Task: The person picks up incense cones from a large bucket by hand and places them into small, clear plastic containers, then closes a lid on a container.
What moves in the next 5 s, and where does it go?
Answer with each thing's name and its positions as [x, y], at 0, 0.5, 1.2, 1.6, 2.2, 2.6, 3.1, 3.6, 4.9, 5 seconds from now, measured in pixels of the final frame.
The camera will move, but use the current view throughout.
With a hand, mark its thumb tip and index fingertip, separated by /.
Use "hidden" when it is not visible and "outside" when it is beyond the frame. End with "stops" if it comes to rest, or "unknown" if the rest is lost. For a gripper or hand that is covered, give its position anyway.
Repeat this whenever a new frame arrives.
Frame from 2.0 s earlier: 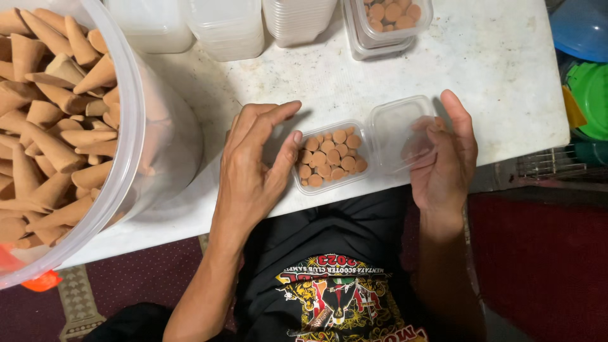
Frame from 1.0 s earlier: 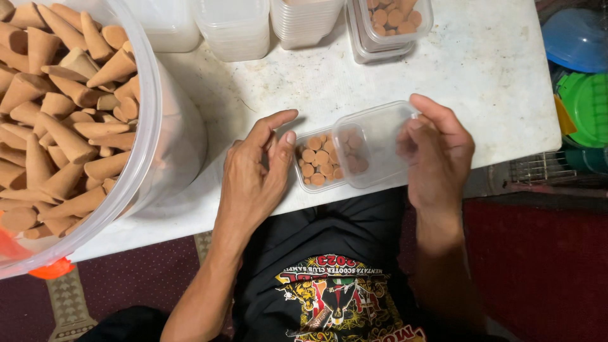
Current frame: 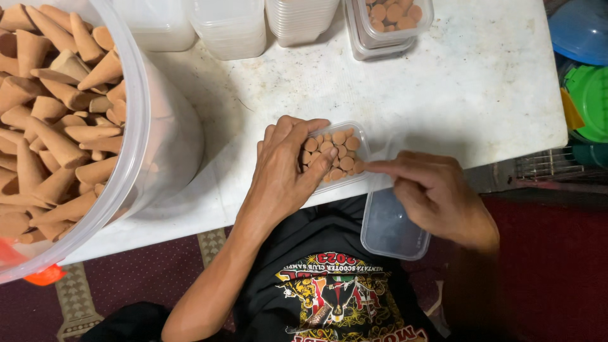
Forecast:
clear plastic container filled with cones: [332, 157] [333, 157] [338, 157] [340, 157] [334, 161] [334, 159] [333, 159] [333, 158] [328, 142] [324, 143]
clear plastic lid: [397, 214] [393, 220] [394, 223] [389, 227] [385, 222] [381, 219] [382, 218] [380, 217] [392, 205] [390, 205]
left hand: [333, 156]/[324, 125] [334, 154]/[327, 131] [333, 135]/[335, 134] [331, 140]/[333, 134] [337, 132]/[329, 115] [339, 136]/[337, 113] [332, 141]/[330, 112] [321, 139]/[330, 118] [307, 150]/[303, 142] [307, 164]/[293, 139]
right hand: [399, 174]/[364, 166] [396, 194]/[358, 159] [406, 200]/[367, 161] [396, 205]/[368, 156] [391, 197]/[361, 156] [386, 197]/[359, 143] [386, 192]/[360, 141] [381, 194]/[348, 144] [406, 166]/[397, 131] [405, 165]/[394, 130]

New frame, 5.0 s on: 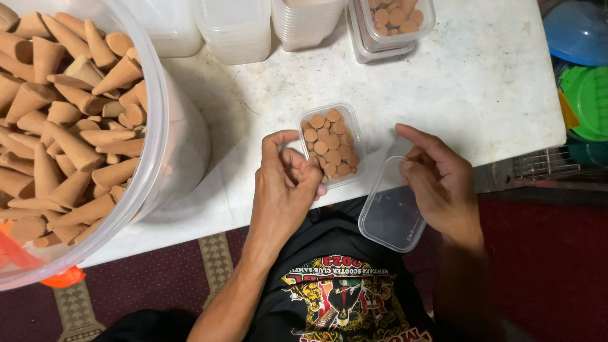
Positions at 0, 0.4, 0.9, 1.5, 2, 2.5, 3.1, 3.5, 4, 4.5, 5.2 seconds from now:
clear plastic container filled with cones: [331, 144] [338, 166] [337, 165] [336, 167] [340, 158] [335, 154] [342, 147] [343, 146] [356, 162] [349, 158] [342, 162]
clear plastic lid: [396, 204] [393, 198] [397, 179] [394, 142] [340, 150] [335, 151] [342, 144] [343, 144] [355, 159] [349, 156] [342, 161]
left hand: [314, 165]/[300, 140] [313, 159]/[322, 135] [294, 143]/[309, 118] [306, 170]/[302, 152] [313, 156]/[311, 139] [302, 146]/[310, 133] [355, 172]/[334, 114] [337, 169]/[333, 111] [351, 154]/[315, 103] [338, 140]/[332, 119] [328, 125]/[332, 116]
right hand: [410, 165]/[399, 131] [421, 139]/[410, 133] [437, 113]/[423, 113] [426, 109]/[423, 88] [376, 119]/[370, 101] [367, 122]/[351, 104] [371, 121]/[351, 106] [364, 124]/[350, 102] [395, 125]/[367, 116] [393, 132]/[363, 122] [379, 132]/[356, 111]

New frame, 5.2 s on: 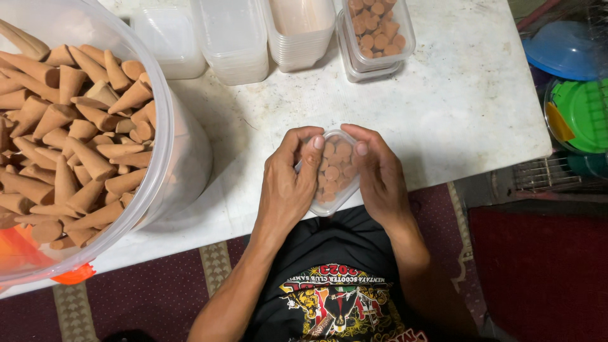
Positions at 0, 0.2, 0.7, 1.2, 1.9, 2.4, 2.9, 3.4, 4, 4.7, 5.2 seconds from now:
clear plastic container filled with cones: [332, 172] [331, 157] [334, 190] [330, 173] [332, 173] [325, 158] [320, 172] [345, 153] [392, 127] [395, 1] outside
clear plastic lid: [332, 171] [331, 156] [334, 189] [330, 171] [332, 171] [326, 156] [320, 170] [345, 152] [392, 126] outside outside
left hand: [317, 138]/[322, 131] [297, 127]/[310, 119] [334, 154]/[333, 132] [308, 138]/[318, 126] [332, 153]/[331, 139] [304, 140]/[310, 125] [306, 139]/[316, 119] [311, 151]/[309, 136] [351, 116]/[336, 95] [369, 66]/[359, 7] [363, 66]/[358, 7]
right hand: [365, 144]/[345, 126] [338, 157]/[346, 119] [341, 169]/[330, 157] [363, 151]/[346, 136] [375, 148]/[348, 134] [361, 154]/[360, 113] [332, 175]/[344, 124] [368, 143]/[374, 111] [429, 128]/[412, 103] [440, 4]/[407, 19] outside

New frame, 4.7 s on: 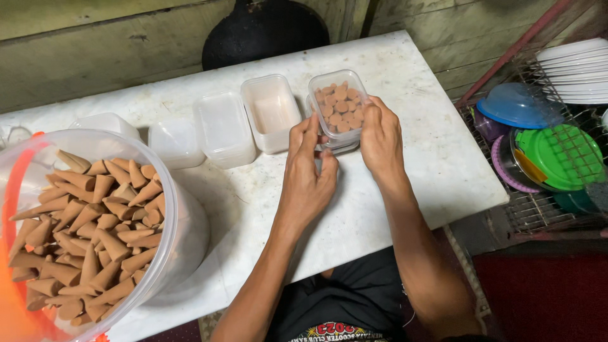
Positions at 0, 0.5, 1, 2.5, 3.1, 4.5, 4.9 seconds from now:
clear plastic container: [271, 105] [271, 105] [271, 105] [304, 218] [293, 220] stops
left hand: [325, 153]/[313, 115] [321, 154]/[312, 116] [258, 156]/[243, 134] [250, 227]/[255, 203] [254, 231]/[252, 211] outside outside
right hand: [370, 108]/[350, 117] [362, 102]/[347, 89] [279, 146]/[271, 139] [325, 212]/[332, 197] [318, 216]/[312, 202] [79, 291]/[72, 281] [93, 245]/[72, 245]

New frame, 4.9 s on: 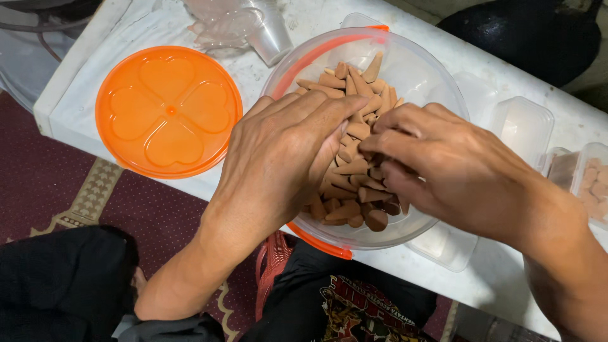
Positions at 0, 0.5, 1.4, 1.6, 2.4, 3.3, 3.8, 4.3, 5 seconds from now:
clear plastic container: [445, 241] [445, 241] [445, 241] [445, 241] [445, 241] [445, 241] [445, 241] [445, 241] [457, 244]
brown incense cone: hidden hidden hidden hidden [370, 170] [434, 195] [542, 256] [480, 247] [473, 235]
left hand: [336, 128]/[364, 102] [277, 111]/[328, 60] [347, 124]/[368, 104] [352, 124]/[369, 105] [350, 127]/[367, 107] [389, 180]/[382, 179] [480, 213]/[470, 202] [538, 301]/[543, 289] [468, 230]/[466, 227]
right hand: [388, 173]/[365, 156] [330, 214]/[323, 213] [385, 173]/[374, 168] [397, 172]/[383, 157] [377, 187]/[392, 186] [452, 214]/[453, 197] [560, 268]/[559, 258] [497, 256]/[487, 246] [482, 248]/[496, 237]

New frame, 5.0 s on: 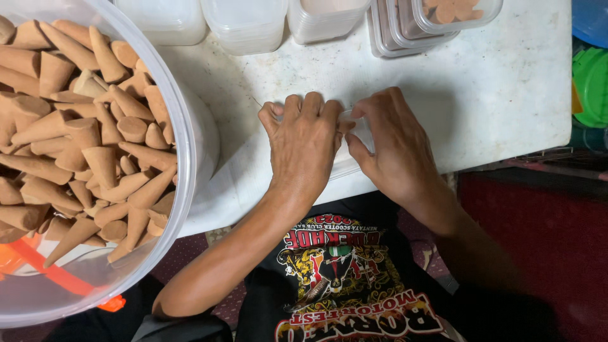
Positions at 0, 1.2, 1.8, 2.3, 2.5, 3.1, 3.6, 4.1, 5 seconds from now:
clear plastic container: [337, 144] hidden [200, 248] [281, 189] [300, 175] [336, 149] [335, 145] [338, 143] [344, 164]
brown incense cone: [346, 125] hidden [341, 127] [341, 127] [341, 127] [341, 127] [342, 127] [343, 127] [327, 136]
brown incense cone: hidden hidden [39, 198] [332, 164] [395, 146] [416, 128] [386, 141] [383, 143] hidden
left hand: [337, 123]/[332, 123] outside/[96, 295] outside [242, 227]/[242, 216] [359, 198]/[358, 162] [339, 139]/[345, 111] [336, 121]/[342, 109] [340, 121]/[335, 110] [329, 152]/[333, 122]
right hand: [355, 137]/[357, 120] [145, 215]/[147, 217] [42, 200]/[32, 193] [320, 182]/[318, 157] [382, 157]/[384, 139] [409, 139]/[411, 120] [381, 137]/[382, 134] [376, 144]/[377, 134] [350, 154]/[347, 147]

